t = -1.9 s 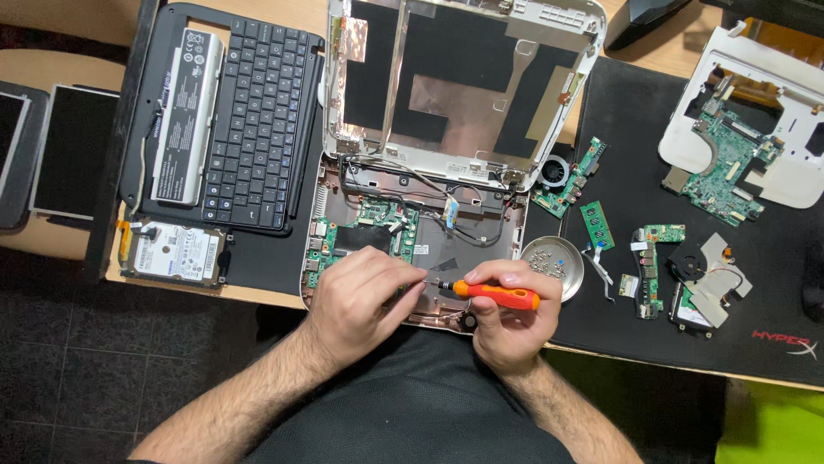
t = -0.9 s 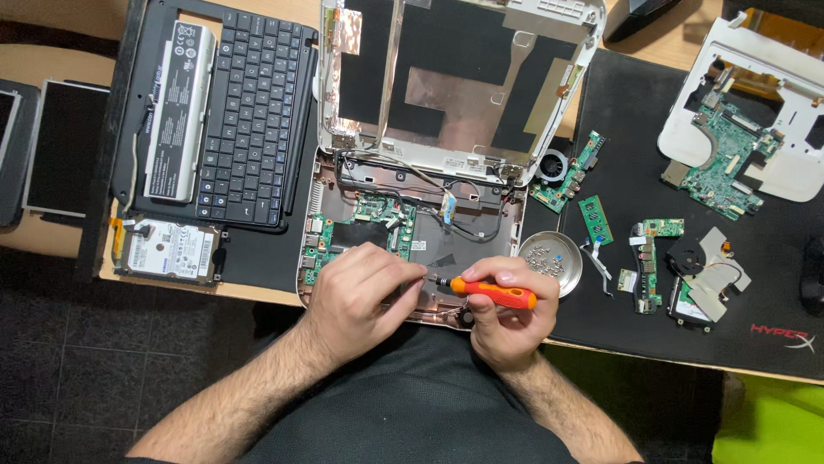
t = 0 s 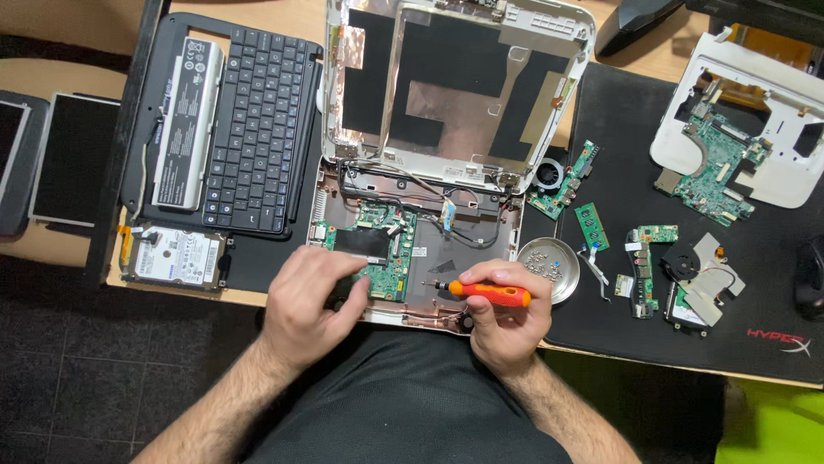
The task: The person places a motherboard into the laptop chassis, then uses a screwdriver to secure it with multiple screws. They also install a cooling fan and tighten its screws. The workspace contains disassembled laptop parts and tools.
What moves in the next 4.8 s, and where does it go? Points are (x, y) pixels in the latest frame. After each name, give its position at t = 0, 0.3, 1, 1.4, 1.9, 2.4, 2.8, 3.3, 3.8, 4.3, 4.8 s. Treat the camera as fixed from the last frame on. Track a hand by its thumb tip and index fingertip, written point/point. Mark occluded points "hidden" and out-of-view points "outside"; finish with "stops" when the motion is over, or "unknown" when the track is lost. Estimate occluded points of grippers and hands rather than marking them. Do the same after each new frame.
orange screwdriver: (487, 293) (480, 291) (436, 289) (429, 291) (427, 292) (423, 294) (405, 292) (401, 296) (400, 292) (403, 292) (410, 291)
left hand: (367, 274)/(368, 263) (383, 328)/(362, 315) (388, 319)/(379, 303) (388, 322)/(382, 303) stops
right hand: (474, 297)/(499, 281) (469, 298)/(494, 277) (415, 294)/(433, 266) (409, 295)/(423, 268) (407, 297)/(418, 270) (403, 297)/(415, 267) (394, 299)/(411, 288) (395, 302)/(398, 290) (403, 296)/(402, 290) (405, 300)/(402, 288) (407, 294)/(419, 284)

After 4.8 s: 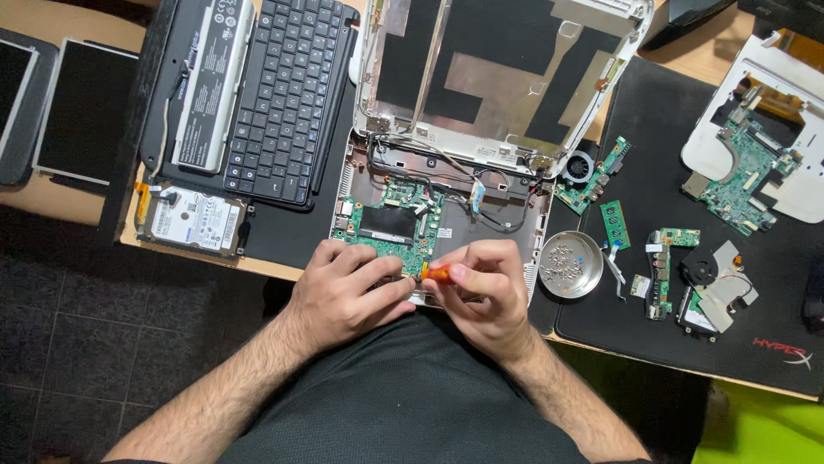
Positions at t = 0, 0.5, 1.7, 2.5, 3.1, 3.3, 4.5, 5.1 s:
right hand: (432, 277)/(449, 267) (421, 283)/(424, 273) (422, 289)/(434, 285) (420, 285)/(430, 287) (425, 283)/(434, 279) (425, 284)/(428, 281) (421, 284)/(433, 282) (422, 283)/(431, 275)

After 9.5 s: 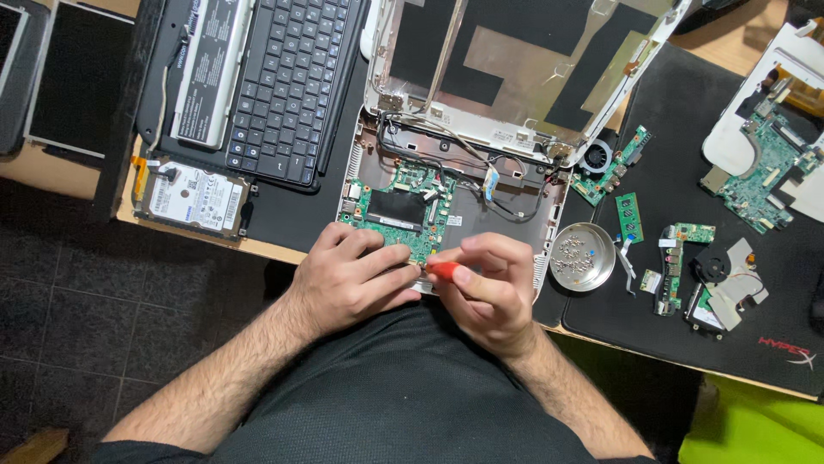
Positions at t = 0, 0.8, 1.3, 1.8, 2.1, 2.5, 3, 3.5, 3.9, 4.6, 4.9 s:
orange screwdriver: (443, 271) (442, 271) (461, 262) (514, 315) (555, 328) (660, 299) (665, 278) (685, 283) (667, 280) stops
left hand: (420, 291)/(415, 269) (419, 291)/(414, 269) (421, 289)/(423, 271) (434, 288)/(432, 268) (434, 289)/(434, 271) (417, 301)/(418, 256) (407, 285)/(398, 249) (406, 282)/(396, 245) (406, 279)/(397, 244) stops
right hand: (437, 274)/(455, 271) (433, 272)/(455, 272) (439, 266)/(459, 263) (479, 320)/(549, 309) (527, 333)/(594, 326) (641, 293)/(705, 307) (650, 275)/(707, 282) (673, 284)/(731, 286) (651, 283)/(714, 283) (650, 281)/(716, 285) (644, 281)/(710, 286)

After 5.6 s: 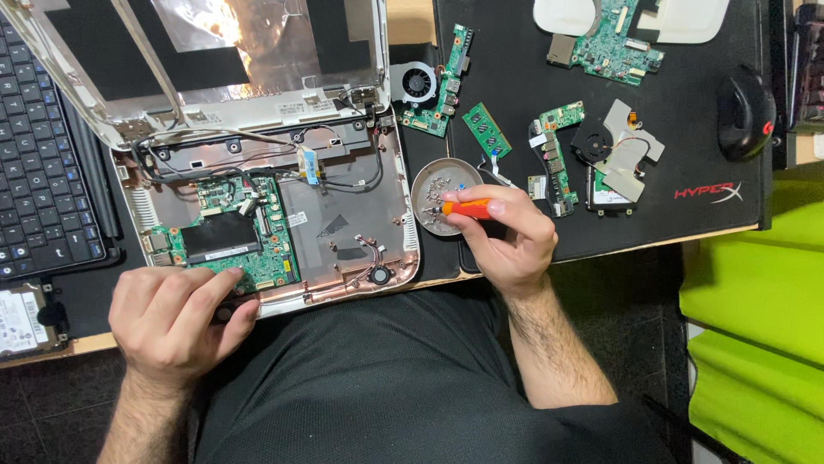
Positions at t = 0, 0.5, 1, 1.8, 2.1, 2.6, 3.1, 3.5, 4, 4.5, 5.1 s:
orange screwdriver: (469, 209) (505, 206) (333, 234) (326, 242) (326, 243) (329, 244) (274, 259) (149, 296) (127, 321) (133, 313) (140, 315)
small silver screw: hidden (430, 225) (270, 280) (267, 280) (266, 281) (264, 280) hidden hidden hidden hidden hidden
left hand: (254, 301)/(235, 274) (253, 310)/(235, 278) (278, 282)/(262, 268) (264, 277)/(267, 277) (265, 277)/(267, 279) (271, 279)/(264, 272) (124, 303)/(116, 298) (167, 320)/(152, 319) (177, 341)/(169, 318) (184, 335)/(175, 317) (186, 333)/(173, 316)
right hand: (452, 218)/(496, 208) (490, 217)/(553, 196) (314, 247)/(372, 192) (310, 258)/(366, 211) (310, 259)/(366, 215) (313, 259)/(369, 218) (261, 280)/(305, 231) (158, 313)/(147, 281) (139, 330)/(119, 323) (143, 321)/(120, 312) (148, 324)/(129, 316)

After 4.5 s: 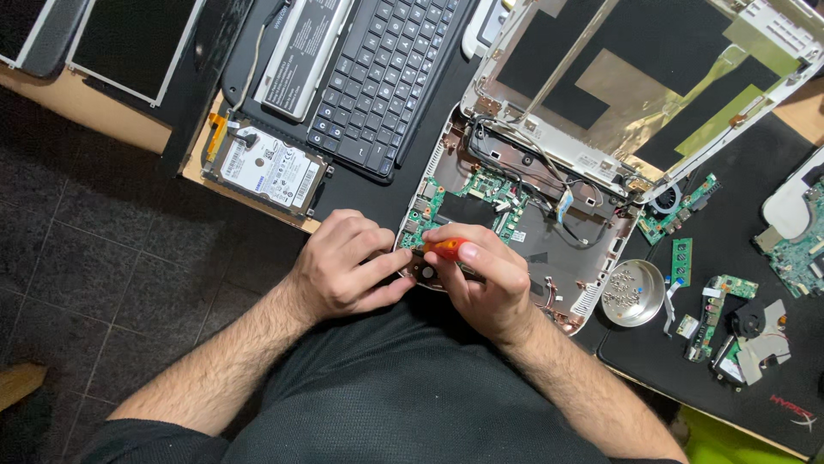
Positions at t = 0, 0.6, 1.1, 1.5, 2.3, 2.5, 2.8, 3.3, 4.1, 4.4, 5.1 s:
orange screwdriver: (445, 249) (444, 252) (439, 251) (432, 258) (431, 272) (434, 256) (435, 262) (431, 269) (437, 264) (439, 258) (431, 257)
left hand: (415, 277)/(408, 257) (415, 275)/(407, 255) (417, 275)/(407, 253) (425, 267)/(409, 249) (443, 278)/(432, 261) (440, 254)/(421, 252) (443, 261)/(431, 255) (436, 275)/(435, 257) (441, 259)/(431, 250) (440, 278)/(424, 222) (438, 284)/(425, 211)
right hand: (425, 254)/(463, 249) (424, 258)/(459, 254) (415, 257)/(447, 254) (420, 263)/(430, 263) (419, 277)/(422, 284) (431, 266)/(427, 269) (425, 271)/(424, 277) (418, 275)/(420, 278) (429, 268)/(430, 270) (429, 265)/(432, 262) (425, 261)/(427, 257)

